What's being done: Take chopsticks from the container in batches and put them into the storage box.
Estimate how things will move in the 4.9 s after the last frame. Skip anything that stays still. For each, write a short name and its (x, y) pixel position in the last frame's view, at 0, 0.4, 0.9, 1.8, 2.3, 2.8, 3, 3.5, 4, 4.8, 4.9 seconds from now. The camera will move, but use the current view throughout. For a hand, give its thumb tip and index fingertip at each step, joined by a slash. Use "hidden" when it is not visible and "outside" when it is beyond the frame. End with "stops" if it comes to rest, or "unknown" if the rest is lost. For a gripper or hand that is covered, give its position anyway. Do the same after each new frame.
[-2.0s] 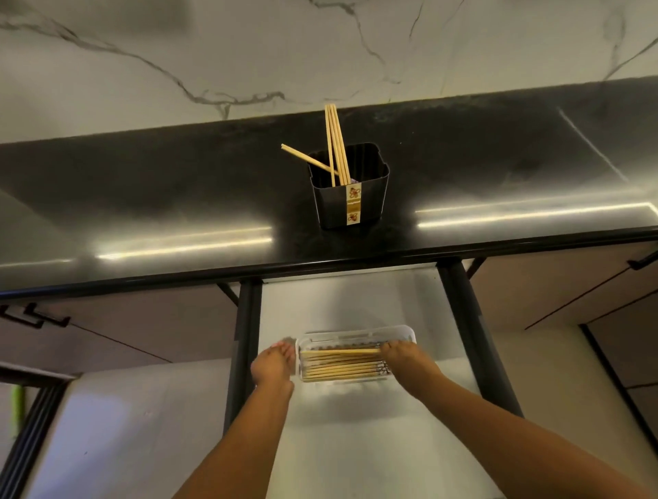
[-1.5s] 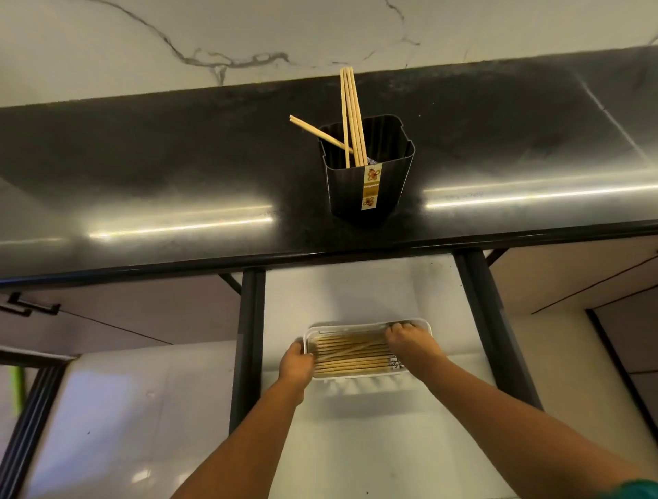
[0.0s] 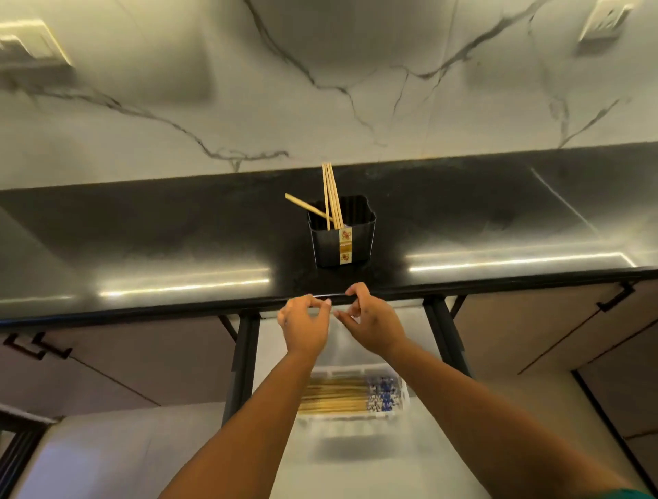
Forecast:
bunch of wooden chopsticks: (333, 204) (333, 204) (333, 207) (334, 161) (363, 279) (369, 339) (345, 339) (343, 348) (325, 382) (345, 406) (344, 405)
left hand: (328, 297)/(327, 302) (308, 226)/(301, 207) (303, 229)/(294, 218) (299, 213)/(296, 203) (369, 301)/(376, 300) (377, 339)/(381, 334) (357, 336)/(360, 329) (382, 353)/(388, 346) (368, 375)/(376, 376) (294, 399)/(297, 397) (293, 401)/(298, 398)
right hand: (337, 305)/(346, 293) (334, 211)/(337, 200) (325, 211)/(336, 214) (331, 156)/(329, 154) (356, 277)/(347, 274) (383, 329)/(378, 321) (429, 331)/(411, 345) (425, 330)/(392, 339) (368, 396)/(369, 363) (383, 398)/(379, 385) (382, 399)/(376, 387)

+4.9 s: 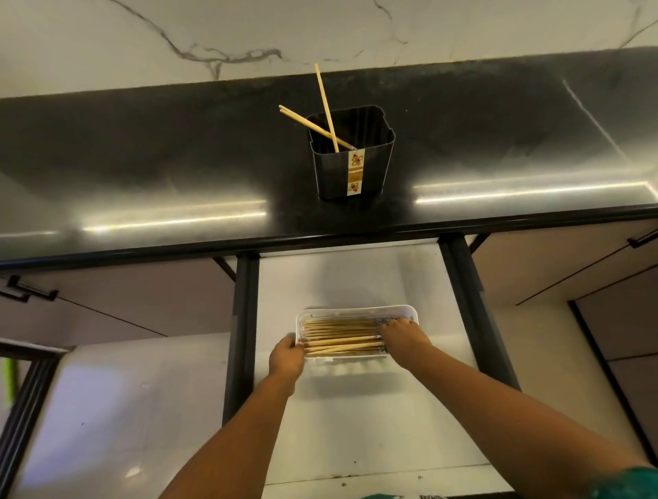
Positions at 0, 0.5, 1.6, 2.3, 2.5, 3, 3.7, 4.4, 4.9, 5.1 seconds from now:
small bunch of wooden chopsticks: (328, 132) (328, 132) (327, 130) (358, 189) (372, 277) (352, 302) (362, 330) (347, 341) hidden hidden
white plastic storage box: (358, 334) (359, 334) (360, 334) (360, 334) (360, 334) (360, 334) (360, 334) (357, 332) (360, 340) (361, 357)
left hand: (300, 343)/(305, 340) (298, 331)/(295, 320) (283, 160)/(273, 144) (329, 187)/(337, 181) (355, 260)/(368, 253) (354, 301)/(356, 293) (309, 324)/(315, 321) (297, 334)/(302, 336) (318, 358)/(293, 342) (331, 384)/(323, 379)
right hand: (393, 340)/(386, 327) (377, 327)/(368, 313) (334, 149)/(335, 147) (344, 200)/(345, 215) (371, 302)/(368, 298) (435, 273)/(407, 284) (404, 337)/(398, 327) (391, 333)/(385, 315) (407, 351)/(412, 339) (421, 383)/(427, 379)

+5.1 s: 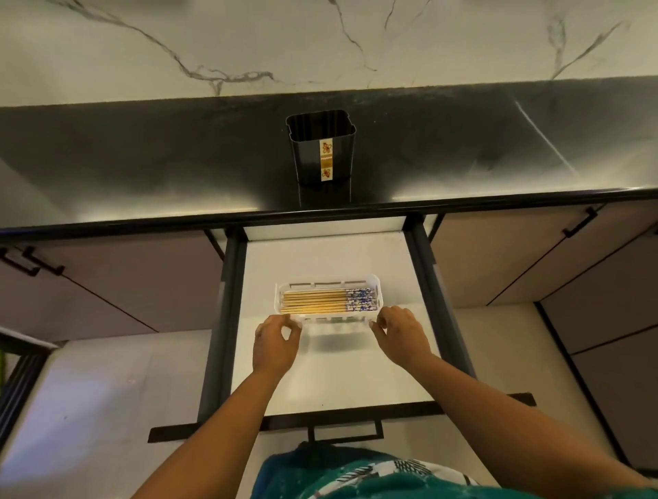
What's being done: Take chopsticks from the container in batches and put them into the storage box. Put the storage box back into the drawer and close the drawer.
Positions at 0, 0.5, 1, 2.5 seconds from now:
kitchen drawer with white interior: (333, 319) (336, 321) (333, 299) (328, 253)
left hand: (300, 324)/(294, 322) (308, 464)/(277, 411) (278, 448)/(271, 383) (288, 252)/(272, 236)
right hand: (375, 325)/(381, 324) (372, 447)/(395, 401) (392, 423)/(394, 369) (362, 240)/(366, 241)

